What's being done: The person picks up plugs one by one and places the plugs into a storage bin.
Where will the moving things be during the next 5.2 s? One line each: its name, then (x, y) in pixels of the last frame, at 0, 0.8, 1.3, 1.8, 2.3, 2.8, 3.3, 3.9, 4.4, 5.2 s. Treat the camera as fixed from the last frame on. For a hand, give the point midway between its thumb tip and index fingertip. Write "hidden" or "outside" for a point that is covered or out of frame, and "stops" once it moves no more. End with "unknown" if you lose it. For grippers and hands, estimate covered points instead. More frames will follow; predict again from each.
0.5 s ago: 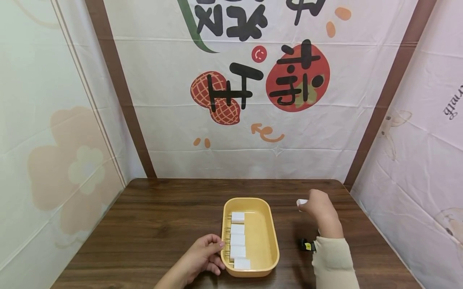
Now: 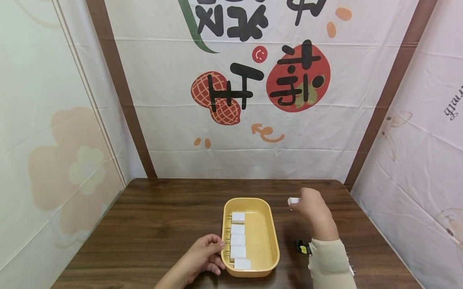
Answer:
white charger plug: (294, 202) (273, 206) (264, 209) (255, 215) (254, 218) (252, 219) (250, 219) (249, 217) hidden hidden
right hand: (286, 200) (265, 204) (254, 210) (246, 218) (245, 222) stops

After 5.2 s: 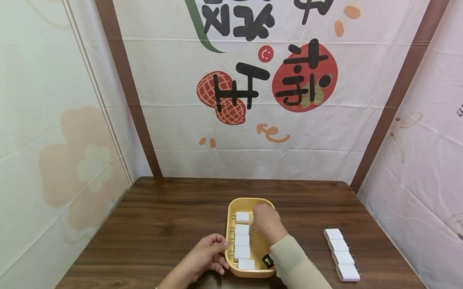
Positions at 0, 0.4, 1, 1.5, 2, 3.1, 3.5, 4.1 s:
right hand: (246, 223) (246, 224) (248, 222) (249, 218) (246, 220) (266, 213) (287, 219) (312, 221)

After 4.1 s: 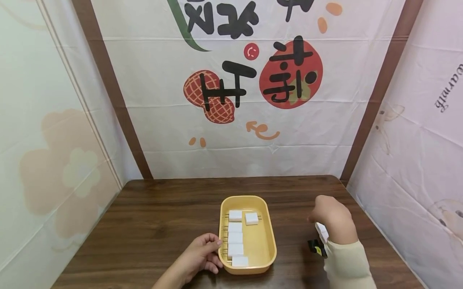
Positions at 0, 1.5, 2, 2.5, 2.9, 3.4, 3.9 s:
white charger plug: (320, 227) hidden hidden (316, 225) (314, 219) (309, 213) (302, 211)

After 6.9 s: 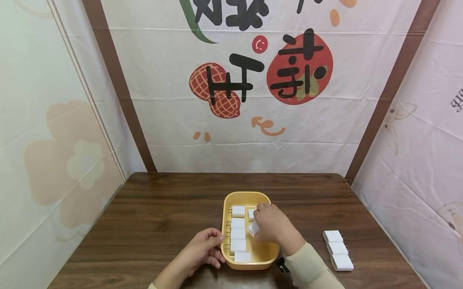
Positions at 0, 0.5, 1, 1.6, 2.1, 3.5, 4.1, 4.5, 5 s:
right hand: (250, 227) (248, 229) (247, 229) (245, 228) (245, 227) (242, 223) (247, 217) (252, 220) (271, 220)

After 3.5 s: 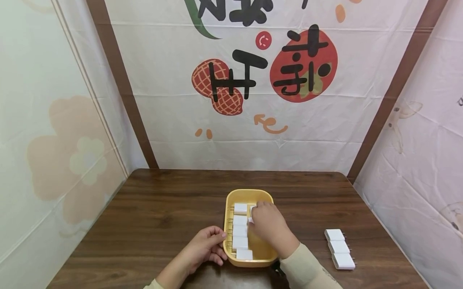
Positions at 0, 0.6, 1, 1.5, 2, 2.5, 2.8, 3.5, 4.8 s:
right hand: (244, 221) (248, 214) (253, 218) (273, 218) (291, 220) (306, 232) (312, 239) (330, 250) (332, 261)

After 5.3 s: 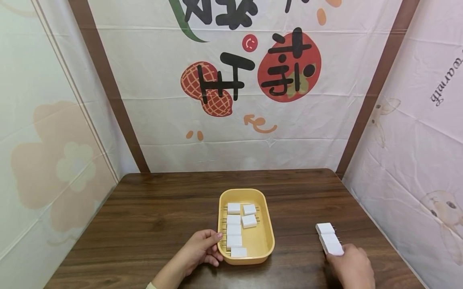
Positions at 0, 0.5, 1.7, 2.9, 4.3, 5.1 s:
white charger plug: (335, 250) (331, 245) (300, 231) (267, 225) (247, 227) hidden
right hand: (325, 252) (321, 247) (294, 234) (259, 229) (241, 231) (241, 232)

